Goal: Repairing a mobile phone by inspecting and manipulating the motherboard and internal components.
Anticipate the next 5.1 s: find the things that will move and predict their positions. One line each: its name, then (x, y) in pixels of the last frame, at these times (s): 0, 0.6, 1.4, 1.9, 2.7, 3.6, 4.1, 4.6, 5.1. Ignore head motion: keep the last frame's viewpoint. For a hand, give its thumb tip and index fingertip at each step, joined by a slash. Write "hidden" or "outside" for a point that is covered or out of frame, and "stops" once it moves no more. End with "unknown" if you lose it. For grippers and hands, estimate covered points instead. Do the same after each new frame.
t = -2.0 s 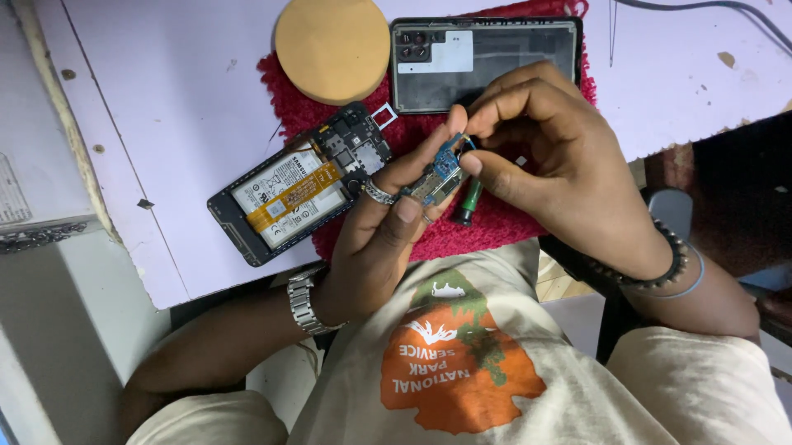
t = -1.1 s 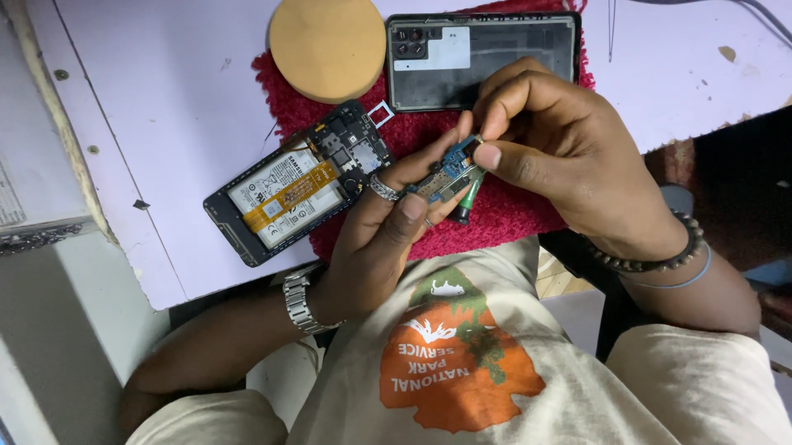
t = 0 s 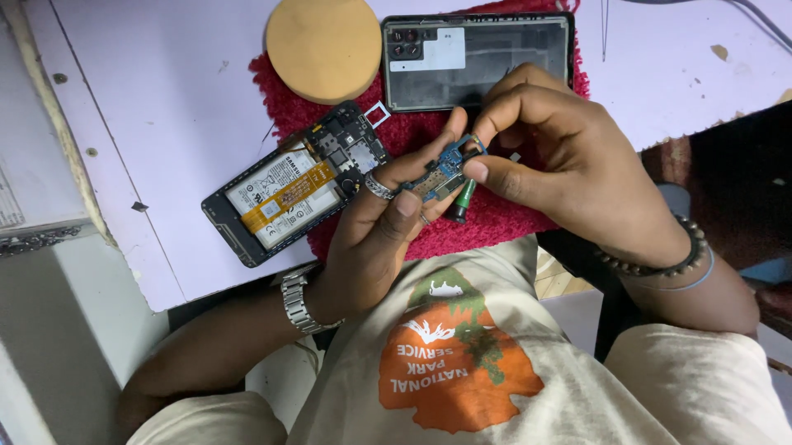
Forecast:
blue phone motherboard: (443, 173) (447, 176) (465, 188) (465, 187) (465, 188) (461, 186) (455, 183) stops
left hand: (412, 196)/(454, 128) (420, 197)/(456, 139) (437, 215)/(471, 165) (437, 211)/(473, 162) (435, 210)/(469, 164) (431, 209)/(466, 161) (426, 201)/(469, 145) stops
right hand: (469, 164)/(476, 148) (472, 155)/(477, 144) (486, 179)/(496, 165) (488, 171)/(497, 161) (488, 175)/(493, 163) (485, 174)/(493, 163) (484, 177)/(490, 167) (478, 176)/(488, 167) (475, 175)/(484, 161)

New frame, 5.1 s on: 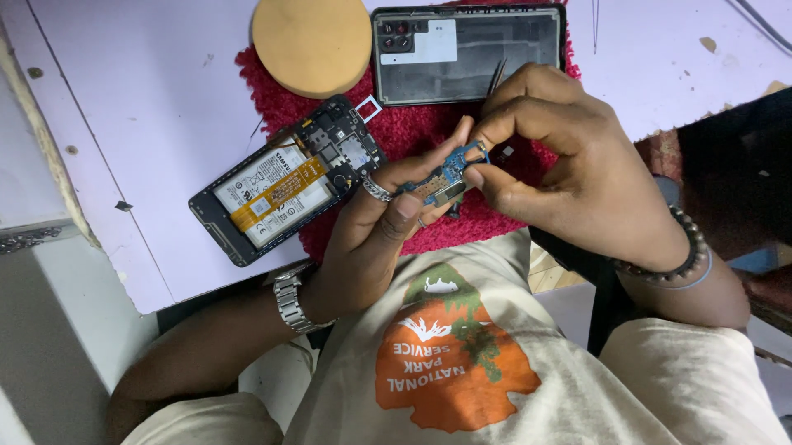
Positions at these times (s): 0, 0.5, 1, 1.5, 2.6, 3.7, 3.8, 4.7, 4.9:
blue phone motherboard: (444, 177) (449, 181) (445, 183) (446, 184) (444, 166) (438, 153) (440, 162) (542, 385) (547, 373)
left hand: (415, 196)/(460, 135) (412, 199)/(464, 144) (409, 201)/(465, 140) (407, 209)/(458, 157) (418, 195)/(439, 168) (409, 183)/(418, 129) (413, 186)/(424, 128) (525, 429)/(550, 417) (515, 407)/(544, 387)
right hand: (466, 168)/(475, 154) (469, 172)/(479, 159) (468, 169)/(474, 158) (464, 166)/(474, 158) (469, 163)/(475, 157) (534, 161)/(535, 129) (516, 172)/(509, 132) (502, 156)/(511, 152) (502, 149)/(506, 150)

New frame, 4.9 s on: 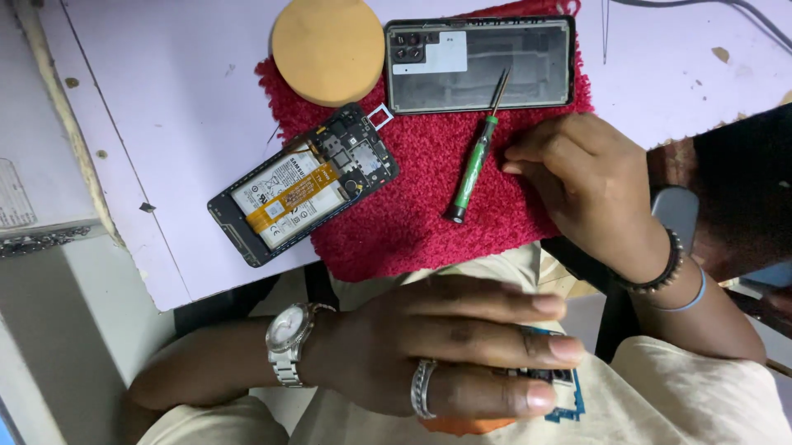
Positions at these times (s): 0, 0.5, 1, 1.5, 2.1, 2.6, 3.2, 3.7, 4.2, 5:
blue phone motherboard: (547, 375) (444, 191) (434, 195) (431, 198) (437, 206) (447, 223) (451, 227) (457, 234) (458, 237) (457, 243)
tiny camera module with silver connector: hidden (505, 172) (478, 202) hidden hidden hidden hidden hidden hidden hidden
left hand: (515, 409)/(543, 388) (439, 193)/(445, 163) (444, 199)/(436, 166) (450, 209)/(441, 172) (458, 219)/(449, 186) (457, 227)/(456, 207) (457, 232)/(456, 211) (456, 237)/(459, 217) (451, 236)/(453, 223) (452, 242)/(446, 226)
right hand: (508, 155)/(511, 157) (510, 178)/(526, 169) (480, 209)/(489, 199) (472, 216)/(476, 199) (472, 226)/(483, 193) (475, 226)/(491, 202) (474, 230)/(486, 216) (476, 237)/(488, 223) (481, 242)/(487, 223) (477, 255)/(489, 236)

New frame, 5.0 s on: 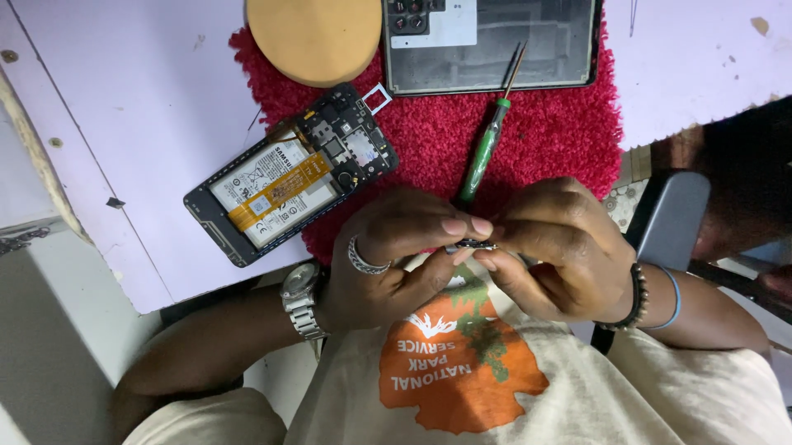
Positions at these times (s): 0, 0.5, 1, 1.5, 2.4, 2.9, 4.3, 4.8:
blue phone motherboard: (467, 245) (466, 244) (470, 247) (469, 248) (476, 234) (482, 240) (489, 238) (495, 229)
left hand: (460, 242)/(458, 230) (469, 252)/(463, 223) (464, 250)/(465, 230) (458, 248)/(462, 230) (454, 241)/(469, 205) (463, 249)/(468, 217) stops
right hand: (487, 256)/(502, 236) (496, 260)/(507, 241) (497, 255)/(512, 235) (495, 260)/(508, 240) (490, 242)/(505, 223) (495, 249)/(512, 227) (495, 244)/(512, 226) (495, 230)/(511, 215)

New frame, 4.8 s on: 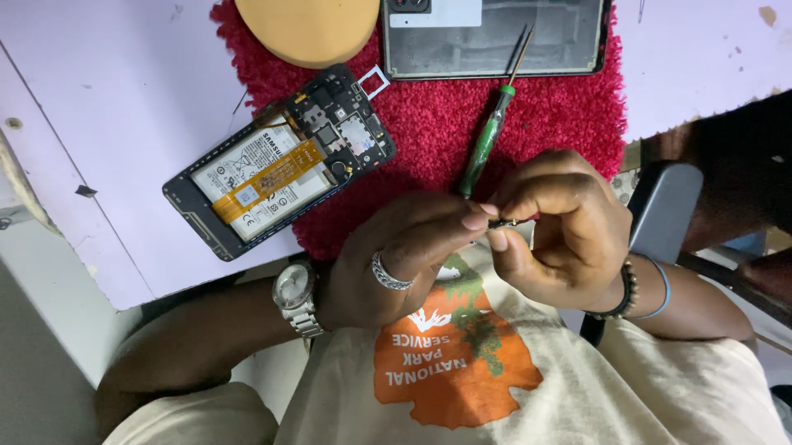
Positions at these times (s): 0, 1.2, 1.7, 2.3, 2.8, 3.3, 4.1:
blue phone motherboard: (497, 225) (473, 180) (460, 166) (522, 103) (523, 104) (531, 110) (542, 92)
tiny camera module with silver connector: hidden hidden (500, 158) (566, 99) (566, 94) (573, 98) (585, 80)
left hand: (467, 240)/(474, 218) (451, 185)/(460, 173) (426, 163)/(417, 174) (523, 318)/(549, 248) (507, 409)/(552, 401) (469, 400)/(560, 389) (372, 166)/(347, 212)
right hand: (497, 226)/(514, 210) (501, 169)/(505, 160) (584, 144)/(504, 131) (552, 121)/(575, 111) (562, 122)/(571, 111) (563, 124)/(584, 107) (577, 108)/(601, 85)

